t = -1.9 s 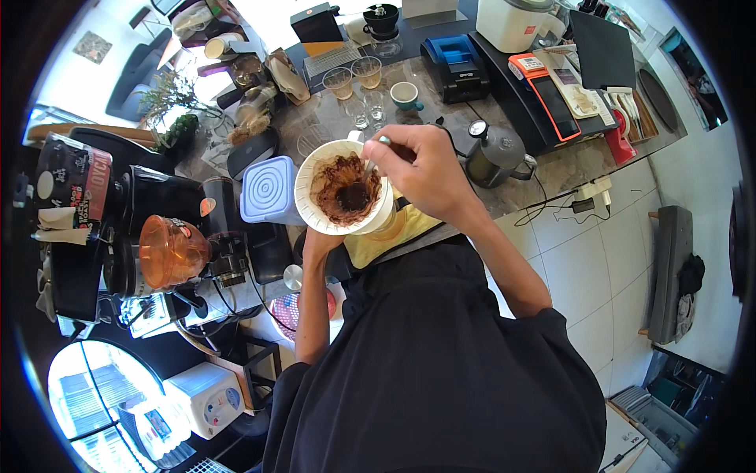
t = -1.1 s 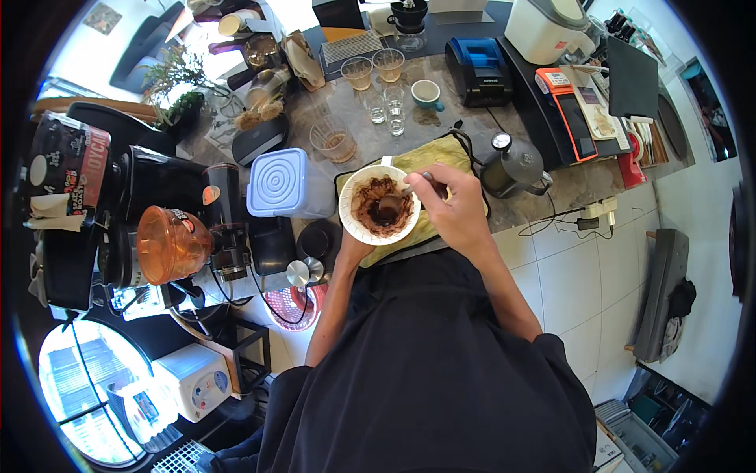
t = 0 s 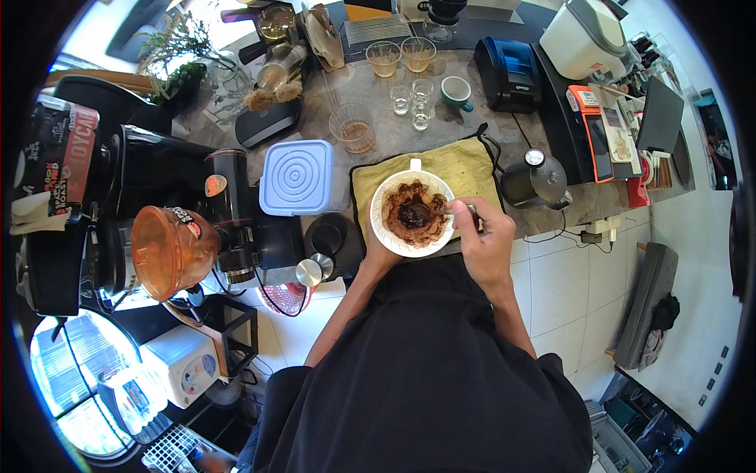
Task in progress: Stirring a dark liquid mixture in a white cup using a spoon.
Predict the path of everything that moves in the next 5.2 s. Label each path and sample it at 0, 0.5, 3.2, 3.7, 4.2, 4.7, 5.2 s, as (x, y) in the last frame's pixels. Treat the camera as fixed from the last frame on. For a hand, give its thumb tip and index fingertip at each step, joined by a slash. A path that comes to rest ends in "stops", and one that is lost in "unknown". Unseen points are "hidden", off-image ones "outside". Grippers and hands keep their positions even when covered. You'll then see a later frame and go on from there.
right hand: (458, 205)/(454, 205) (457, 208)/(450, 208) (506, 186)/(550, 190) (502, 182)/(554, 196) (478, 224)/(502, 193) (444, 218)/(440, 207) (459, 206)/(450, 202)

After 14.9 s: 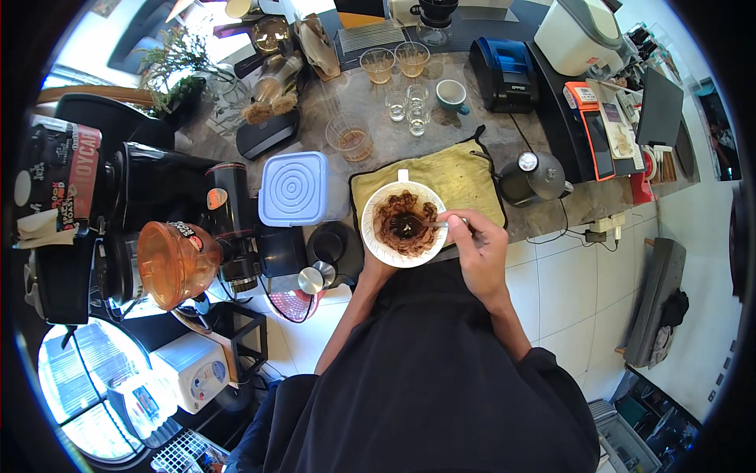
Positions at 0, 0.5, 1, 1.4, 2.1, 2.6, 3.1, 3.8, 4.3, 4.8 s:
white coffee dripper cup with filter and grounds: (404, 225) (402, 224) (403, 225) (404, 225) (404, 225) (404, 225) (401, 224) (394, 219) (380, 200) (383, 181)
metal spoon: (433, 225) (430, 219) (431, 222) (431, 225) (428, 220) (429, 226) (430, 219) (430, 212) (420, 196) (423, 169)
left hand: (421, 240)/(399, 202) (422, 241)/(400, 202) (420, 241)/(399, 203) (421, 242)/(399, 204) (420, 241)/(401, 204) (422, 242)/(402, 203) (419, 240)/(399, 203) (416, 239)/(396, 198) (392, 231)/(381, 199) (404, 217)/(393, 183)
right hand: (450, 220)/(442, 217) (450, 218)/(443, 215) (450, 219)/(442, 217) (449, 221)/(440, 217) (449, 221)/(440, 218) (446, 223)/(439, 220) (454, 216)/(446, 213) (448, 204)/(443, 200) (439, 165)/(429, 174) (432, 135)/(421, 146)

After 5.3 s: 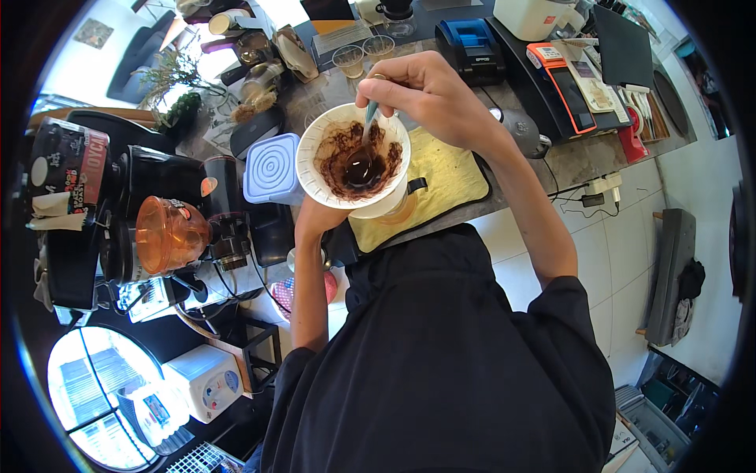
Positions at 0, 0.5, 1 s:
metal spoon: (367, 127) (361, 140) (386, 132)
right hand: (362, 95)/(365, 110) (352, 110)/(359, 119) (392, 104)/(387, 116)

